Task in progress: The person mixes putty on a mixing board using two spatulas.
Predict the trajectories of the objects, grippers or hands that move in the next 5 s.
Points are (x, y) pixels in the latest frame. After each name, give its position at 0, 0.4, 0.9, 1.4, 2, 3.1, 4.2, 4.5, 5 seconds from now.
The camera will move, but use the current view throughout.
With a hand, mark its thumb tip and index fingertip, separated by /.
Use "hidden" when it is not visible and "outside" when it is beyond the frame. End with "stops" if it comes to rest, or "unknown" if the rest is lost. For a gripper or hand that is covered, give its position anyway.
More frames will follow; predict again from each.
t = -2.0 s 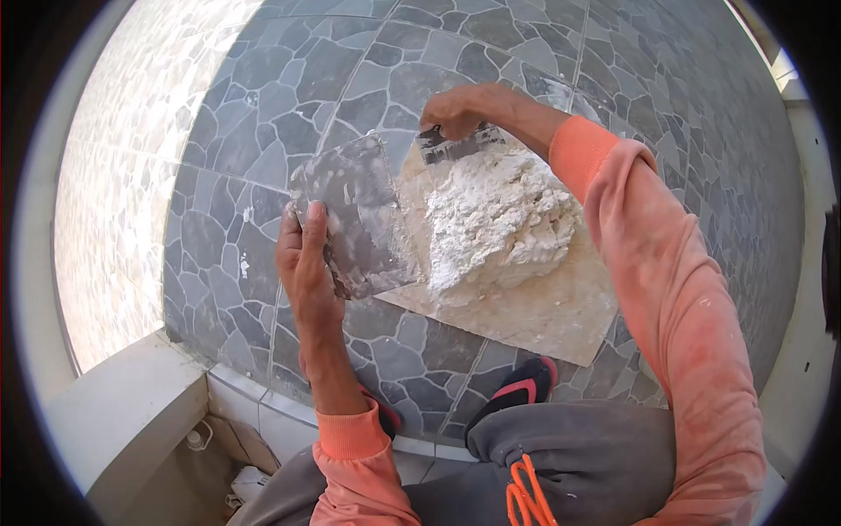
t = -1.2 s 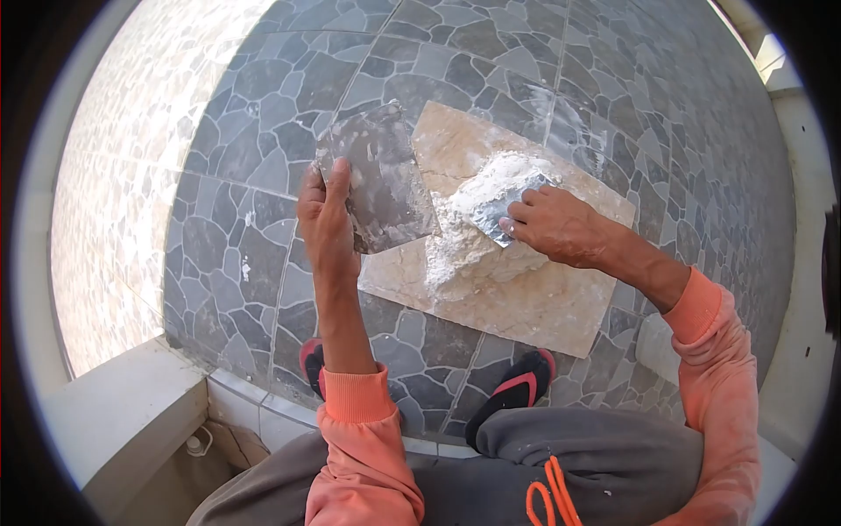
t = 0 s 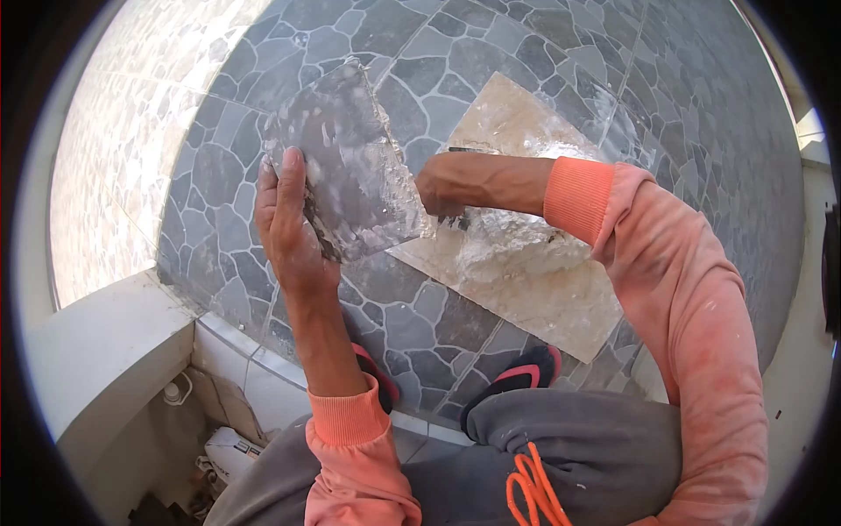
wide gray metal spatula: (351, 164) (392, 154) (481, 139) (671, 108) (660, 243) (669, 243) (677, 263) (673, 243) (667, 251)
black-handled metal spatula: (453, 217) (504, 214) (577, 221) (614, 230) (625, 271) (630, 292) (668, 243) (677, 254) (706, 292)
left hand: (290, 156)/(302, 142) (338, 136)/(345, 122) (442, 102)/(444, 99) (706, 94)/(669, 63) (663, 250)/(651, 213) (661, 251)/(660, 235) (667, 277)/(671, 254) (659, 256)/(664, 234) (647, 254)/(654, 236)
right hand: (449, 203)/(444, 201) (530, 194)/(516, 201) (591, 250)/(575, 244) (640, 257)/(632, 238) (644, 269)/(633, 260) (646, 294)/(644, 296) (669, 260)/(668, 257) (676, 270)/(675, 270) (723, 308)/(722, 309)

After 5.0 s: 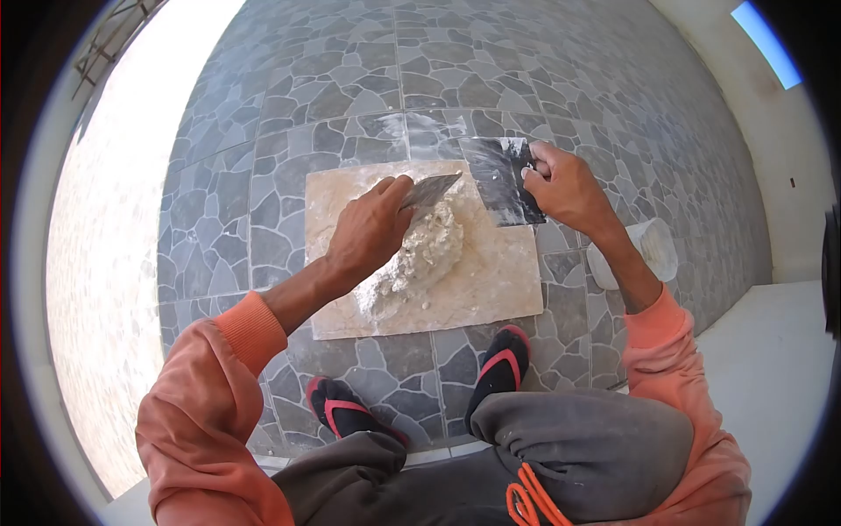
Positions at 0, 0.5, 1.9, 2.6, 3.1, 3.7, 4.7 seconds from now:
wide gray metal spatula: (427, 193) (390, 239) (399, 226) (369, 227) (377, 224) (390, 226) (378, 248)
black-handled metal spatula: (503, 180) (454, 238) (430, 212) (463, 220) (461, 229) (434, 267) (461, 244)
left hand: (412, 210)/(403, 197) (365, 253)/(369, 242) (393, 216)/(390, 210) (370, 196)/(365, 198) (375, 186)/(366, 201) (388, 189)/(380, 205) (378, 210)/(373, 222)
right hand: (531, 173)/(539, 174) (513, 246)/(495, 233) (447, 231)/(433, 221) (487, 203)/(481, 199) (474, 213)/(469, 210) (447, 238)/(431, 236) (468, 219)/(452, 224)

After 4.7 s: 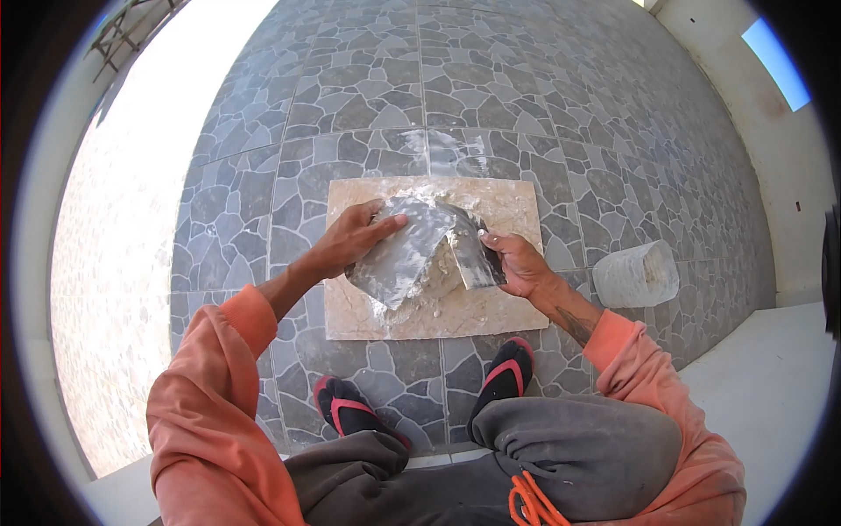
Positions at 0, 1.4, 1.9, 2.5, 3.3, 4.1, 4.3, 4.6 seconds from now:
wide gray metal spatula: (401, 252) (404, 231) (405, 216) (436, 256) (394, 233) (428, 235) (442, 245) (446, 257)
black-handled metal spatula: (476, 255) (445, 222) (500, 194) (473, 199) (496, 222) (462, 225) (471, 207) (473, 207)
left hand: (403, 218)/(397, 229) (387, 197)/(395, 210) (382, 183)/(392, 204) (423, 220)/(436, 243) (374, 202)/(382, 225) (419, 203)/(421, 227) (425, 209)/(426, 231) (432, 224)/(431, 240)
right hand: (483, 232)/(468, 237) (486, 258)/(456, 226) (523, 213)/(518, 204) (485, 173)/(473, 195) (504, 191)/(483, 211) (473, 200)/(460, 223) (484, 186)/(466, 215) (483, 187)/(470, 216)

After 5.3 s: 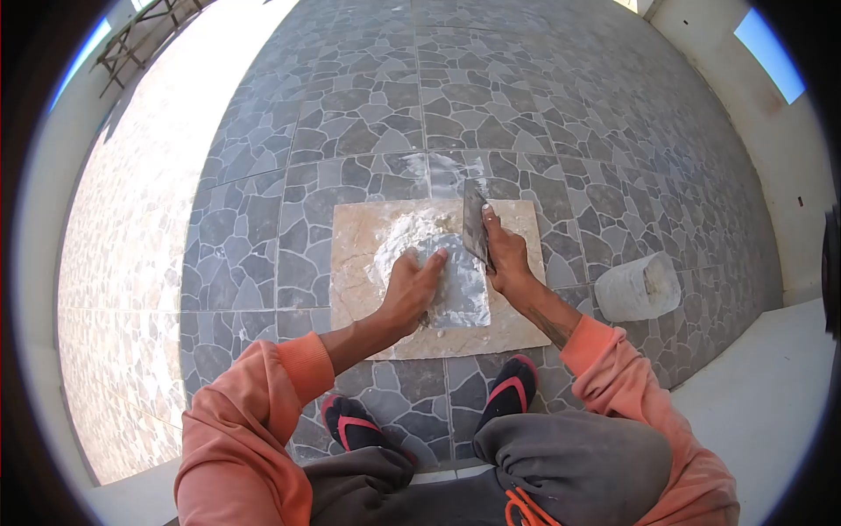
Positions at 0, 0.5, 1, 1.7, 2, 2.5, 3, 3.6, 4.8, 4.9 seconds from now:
wide gray metal spatula: (459, 281) (423, 260) (461, 258) (402, 235) (405, 237) (415, 240) (388, 224) (377, 223) (394, 276) (372, 262)
black-handled metal spatula: (476, 225) (537, 212) (483, 211) (481, 288) (509, 215) (453, 251) (488, 202) (418, 281) (443, 243) (443, 250)
left hand: (444, 250)/(439, 262) (407, 228)/(411, 252) (441, 224)/(443, 244) (384, 206)/(389, 227) (383, 212)/(388, 234) (411, 215)/(424, 218) (369, 184)/(367, 202) (349, 188)/(348, 200) (384, 236)/(374, 241) (377, 218)/(365, 214)
right hand: (488, 208)/(475, 235) (520, 223)/(524, 231) (494, 185)/(470, 221) (477, 258)/(475, 274) (523, 203)/(513, 200) (485, 274)/(468, 245) (522, 232)/(515, 216) (455, 302)/(431, 279) (467, 257)/(458, 243) (470, 259)/(460, 247)

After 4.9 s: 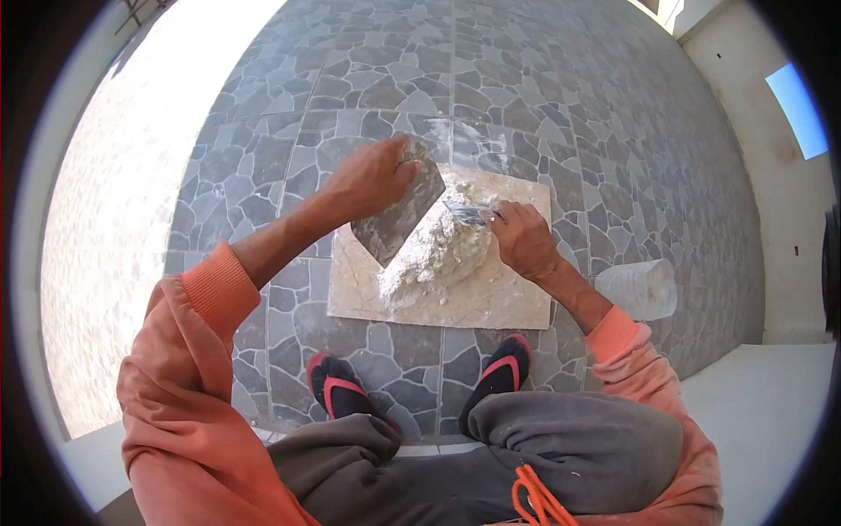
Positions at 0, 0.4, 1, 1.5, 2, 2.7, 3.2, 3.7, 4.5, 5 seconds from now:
wide gray metal spatula: (401, 210) (414, 214) (430, 201) (402, 191) (343, 183) (344, 179) (346, 197) (421, 214) (425, 192) (434, 209)
black-handled metal spatula: (470, 213) (457, 207) (488, 209) (491, 222) (433, 340) (395, 305) (409, 295) (455, 257) (500, 293) (477, 273)
left hand: (417, 165)/(401, 160) (447, 182)/(439, 171) (412, 204)/(420, 192) (384, 182)/(396, 178) (330, 176)/(337, 169) (331, 181)/(332, 170) (339, 198)/(342, 175) (426, 207)/(433, 179) (431, 185)/(431, 158) (441, 196)/(439, 179)
right hand: (497, 227)/(488, 213) (491, 206)/(488, 203) (507, 208)/(511, 204) (514, 224)/(520, 222) (447, 339)/(446, 334) (404, 313)/(402, 308) (427, 300)/(423, 294) (479, 253)/(469, 245) (511, 295)/(508, 289) (489, 271)/(486, 264)

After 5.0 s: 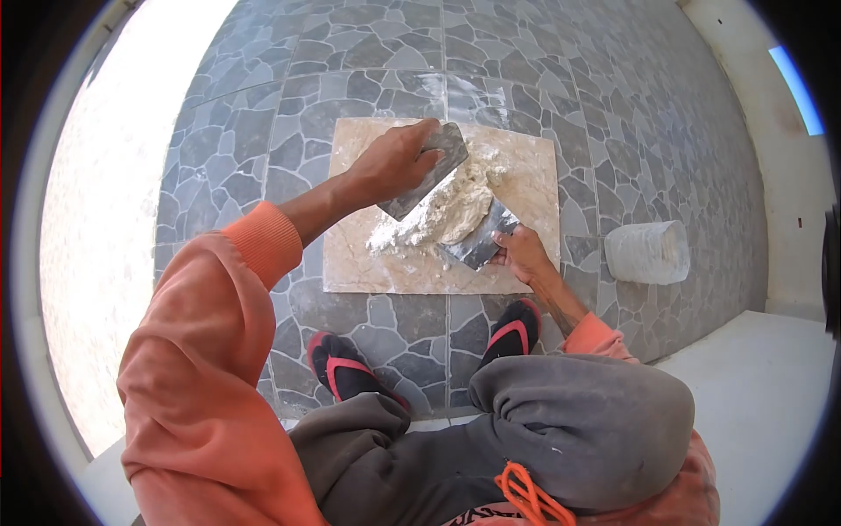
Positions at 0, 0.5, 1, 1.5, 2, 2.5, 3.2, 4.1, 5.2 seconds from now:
wide gray metal spatula: (431, 168) (457, 177) (425, 156) (407, 163) (450, 164) (414, 154) (454, 153) (413, 144) (430, 132)
black-handled metal spatula: (481, 235) (470, 200) (476, 278) (446, 255) (447, 205) (527, 228) (477, 203) (495, 181) (527, 162)
left hand: (439, 154)/(435, 135) (454, 171)/(451, 154) (426, 149)/(421, 127) (409, 155)/(405, 135) (444, 174)/(438, 157) (418, 146)/(408, 124) (457, 148)/(443, 138) (415, 123)/(399, 111) (426, 129)/(415, 117)
right hand: (495, 233)/(490, 226) (473, 190)/(465, 186) (488, 281)/(487, 274) (458, 254)/(455, 247) (450, 194)/(442, 189) (536, 224)/(531, 217) (486, 191)/(480, 185) (504, 171)/(497, 168) (536, 154)/(529, 149)

